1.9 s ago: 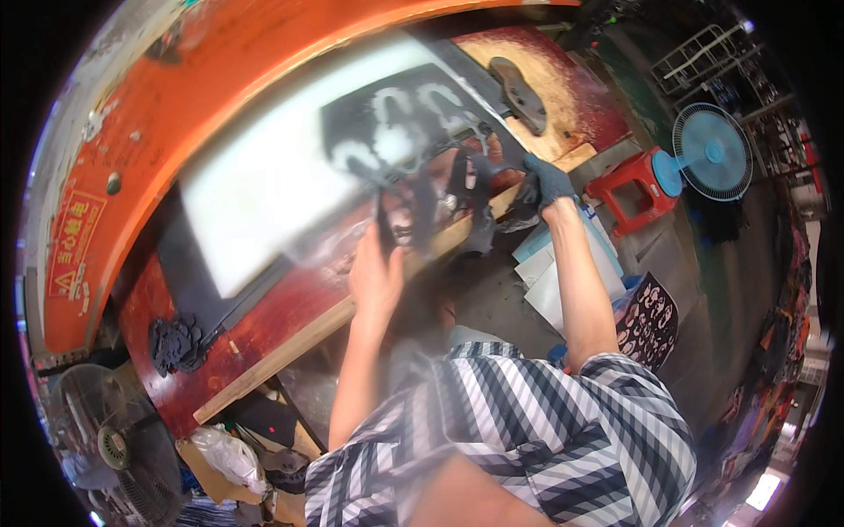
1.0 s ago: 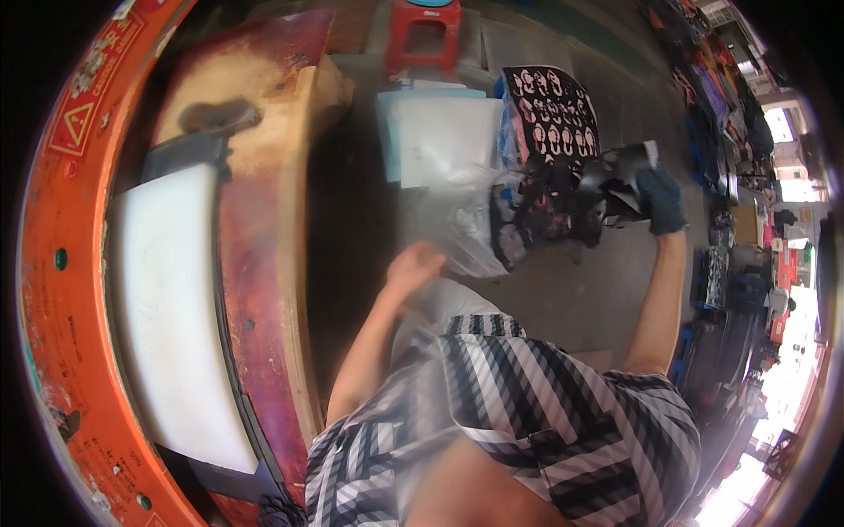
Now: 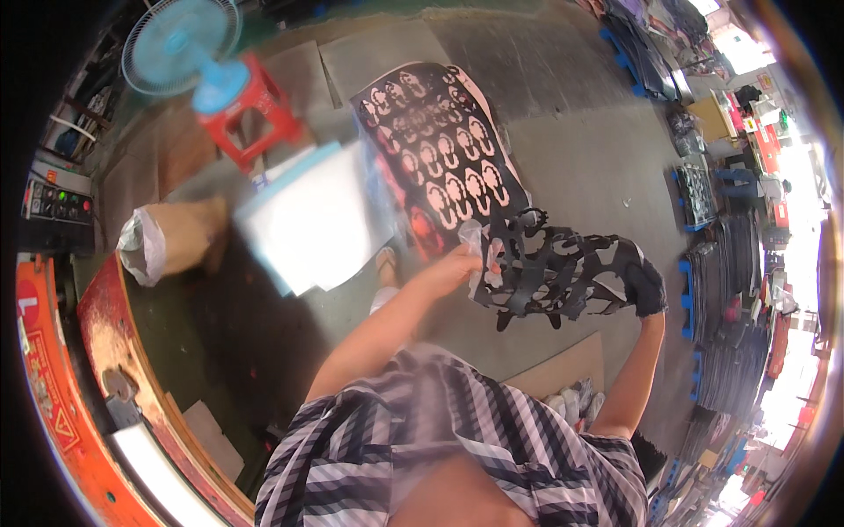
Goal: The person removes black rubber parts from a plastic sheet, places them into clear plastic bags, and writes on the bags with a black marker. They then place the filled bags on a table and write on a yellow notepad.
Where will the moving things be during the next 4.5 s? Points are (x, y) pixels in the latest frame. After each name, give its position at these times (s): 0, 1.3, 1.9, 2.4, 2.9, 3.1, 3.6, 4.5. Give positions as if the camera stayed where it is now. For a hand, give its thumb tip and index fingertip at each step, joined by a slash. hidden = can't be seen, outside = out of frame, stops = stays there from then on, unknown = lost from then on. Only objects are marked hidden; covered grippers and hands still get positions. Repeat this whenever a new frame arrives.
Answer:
black cut-out rubber sheet with plastic film: (554, 270) (455, 174) (455, 174) (455, 174) (455, 174) (455, 174) (455, 174) hidden
dark grey work glove: (645, 286) (397, 366) (415, 356) (407, 337) (366, 383) (384, 439) (443, 437) outside
left hand: (486, 258)/(496, 238) (375, 395)/(378, 371) (372, 366)/(392, 363) (361, 328)/(385, 333) (360, 389)/(365, 405) (370, 453)/(380, 452) (437, 463)/(444, 458) (497, 524)/(490, 518)
right hand: (632, 262)/(629, 258) (396, 402)/(395, 398) (402, 385)/(394, 377) (408, 351)/(392, 346) (466, 294)/(453, 294) (481, 220)/(474, 215) (472, 268)/(458, 262) (375, 467)/(370, 464)

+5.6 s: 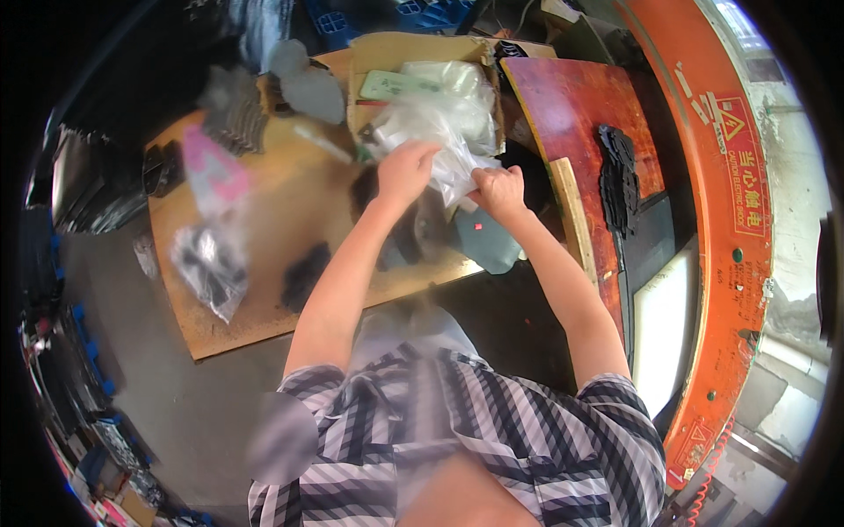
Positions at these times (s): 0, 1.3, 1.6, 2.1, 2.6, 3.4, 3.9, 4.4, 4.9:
clear plastic bag: (448, 165) (625, 246) (647, 314) (631, 323) (620, 336) (616, 343) (622, 340) (647, 333) (683, 299)
bunch of clear plastic bags: (415, 132) (425, 164) (446, 172) (440, 168) (433, 168) (410, 150) stops
black marker: hidden hidden hidden hidden hidden hidden hidden (659, 271) (670, 348)
left hand: (434, 158)/(438, 146) (395, 125)/(390, 116) (442, 169)/(449, 162) (457, 189)/(456, 175) (399, 142)/(399, 125) (469, 183)/(459, 173) (515, 207)/(508, 202) (656, 292)/(656, 285) (665, 338)/(671, 335)
right hand: (472, 189)/(477, 181) (671, 300)/(663, 292) (662, 357)/(657, 352) (653, 355)/(653, 358) (637, 378)/(638, 377) (623, 390)/(623, 388) (643, 375)/(647, 371) (691, 344)/(692, 341) (700, 309)/(699, 305)

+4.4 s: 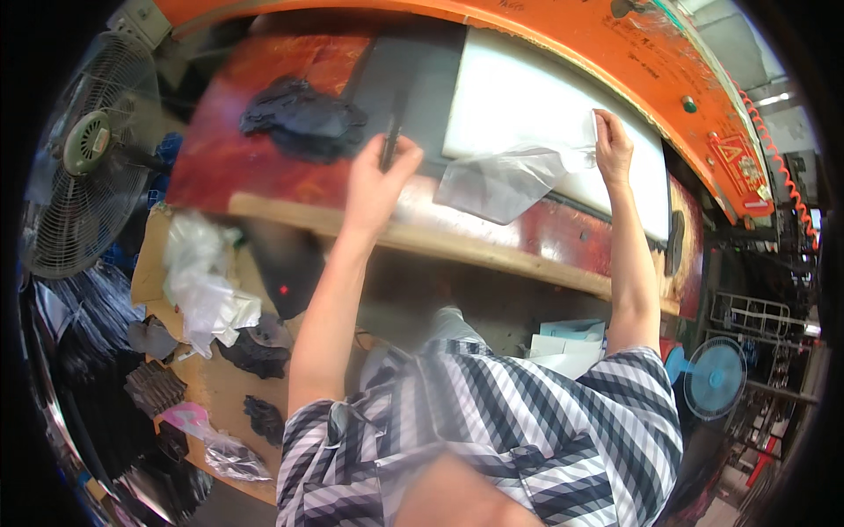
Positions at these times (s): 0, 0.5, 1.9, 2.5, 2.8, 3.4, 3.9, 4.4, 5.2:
clear plastic bag: (508, 182) (520, 89) (574, 119) (544, 91) (533, 91) (533, 91) (515, 113) stops
black marker: (392, 136) (558, 159) (580, 186) (595, 170) (562, 182) (618, 199) (547, 145) (550, 145) (557, 145)
left hand: (420, 155)/(415, 148) (529, 163)/(534, 150) (538, 143)/(539, 130) (554, 147)/(566, 123) (536, 180)/(559, 162) (414, 180)/(416, 146) (486, 156)/(480, 124) stops
right hand: (597, 115)/(596, 110) (568, 68)/(565, 65) (600, 163)/(595, 172) (612, 171)/(610, 176) (568, 168)/(549, 173) (607, 207)/(610, 201) (530, 144)/(529, 143) (531, 141)/(531, 143) (537, 140)/(540, 143)

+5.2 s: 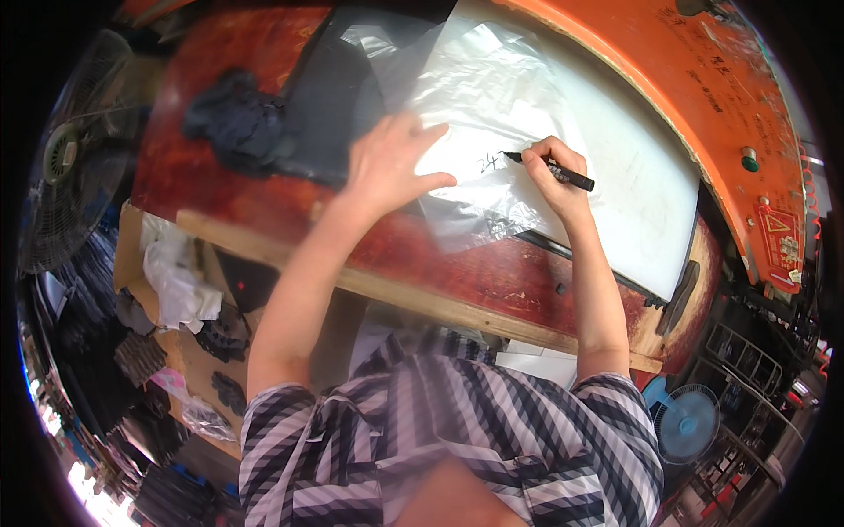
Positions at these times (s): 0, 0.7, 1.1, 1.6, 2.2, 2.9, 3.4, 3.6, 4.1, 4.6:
clear plastic bag: (481, 132) (490, 131) (508, 138) (522, 146) (513, 137) (499, 140) (482, 134) (465, 136) (463, 123) (479, 123)
black marker: (551, 170) (571, 165) (574, 175) (568, 200) (574, 194) (615, 243) (598, 194) (587, 188) (543, 168) (548, 175)
left hand: (445, 177)/(444, 129) (446, 178)/(447, 129) (442, 177)/(442, 127) (431, 171)/(436, 125) (426, 168)/(431, 121) (422, 146)/(431, 101) (421, 146)/(423, 108) (427, 162)/(426, 125) (423, 162)/(420, 124) (429, 165)/(426, 127)
right hand: (523, 160)/(528, 163) (548, 151)/(552, 161) (544, 157)/(544, 159) (535, 190)/(538, 197) (549, 184)/(551, 193) (625, 226)/(601, 224) (583, 168)/(577, 165) (567, 163)/(562, 172) (511, 158)/(515, 163) (532, 160)/(531, 163)

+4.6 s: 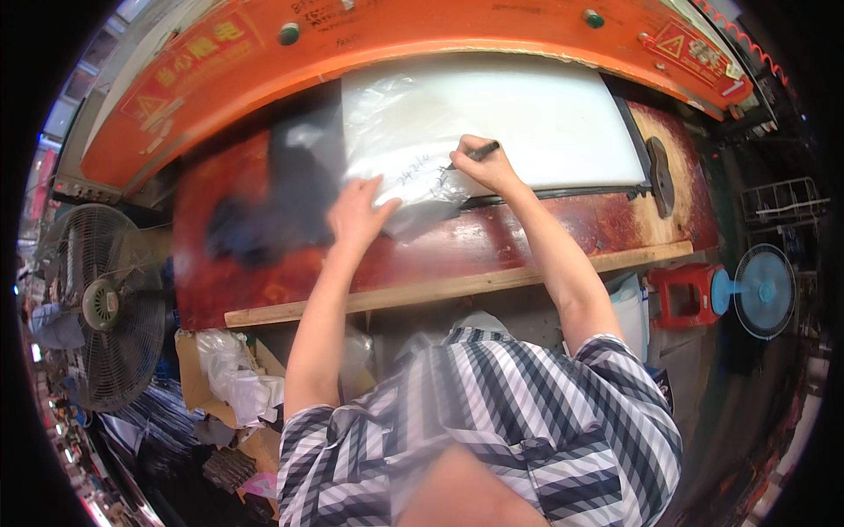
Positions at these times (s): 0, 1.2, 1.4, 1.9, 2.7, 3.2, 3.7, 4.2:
clear plastic bag: (402, 152) (268, 140) (249, 150) (256, 129) (242, 115) (234, 108) (208, 129) (165, 164)
black marker: (473, 155) (538, 179) (474, 159) (328, 90) (329, 93) (325, 79) (342, 33) (194, 108)
left hand: (395, 202)/(378, 179) (262, 178)/(256, 176) (248, 198)/(243, 198) (274, 163)/(274, 152) (273, 139)/(270, 124) (264, 131)/(261, 117) (221, 168)/(222, 161) (175, 206)/(177, 203)
right hand: (455, 153)/(459, 156) (532, 157)/(530, 151) (444, 140)/(438, 145) (303, 97)/(314, 103) (306, 104)/(321, 105) (302, 88)/(316, 90) (327, 28)/(334, 33) (182, 104)/(191, 114)

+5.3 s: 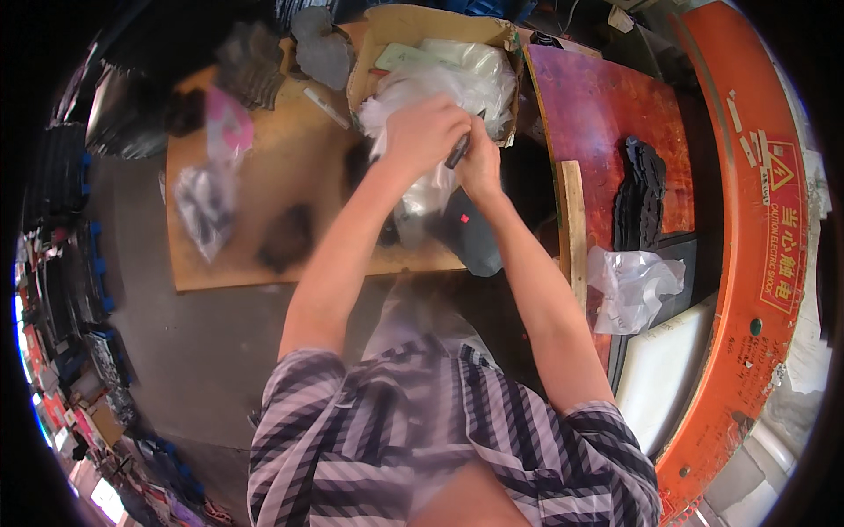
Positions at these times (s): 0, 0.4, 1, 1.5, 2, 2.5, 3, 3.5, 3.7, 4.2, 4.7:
bunch of clear plastic bags: (415, 112) (430, 118) (461, 141) stops
black marker: (463, 142) (586, 296) (653, 428) (682, 422) (676, 415) (662, 408) (663, 383) (663, 383) (664, 386) stops
clear plastic bag: (429, 184) (458, 131) (650, 373) (674, 366) (668, 375) (680, 370) (679, 357) stops
left hand: (458, 125)/(454, 122) (431, 140)/(424, 123) (596, 197)/(603, 188) (658, 375)/(665, 367) (653, 384)/(662, 361) (682, 356)/(696, 349) (650, 368)/(671, 352) stops
right hand: (455, 142)/(465, 122) (517, 187)/(519, 165) (663, 413)/(662, 411) (688, 410)/(694, 414) (685, 416)/(685, 400) (669, 399)/(665, 395) (663, 373)/(661, 371) (666, 370)/(663, 371) (667, 373)/(662, 376) stops

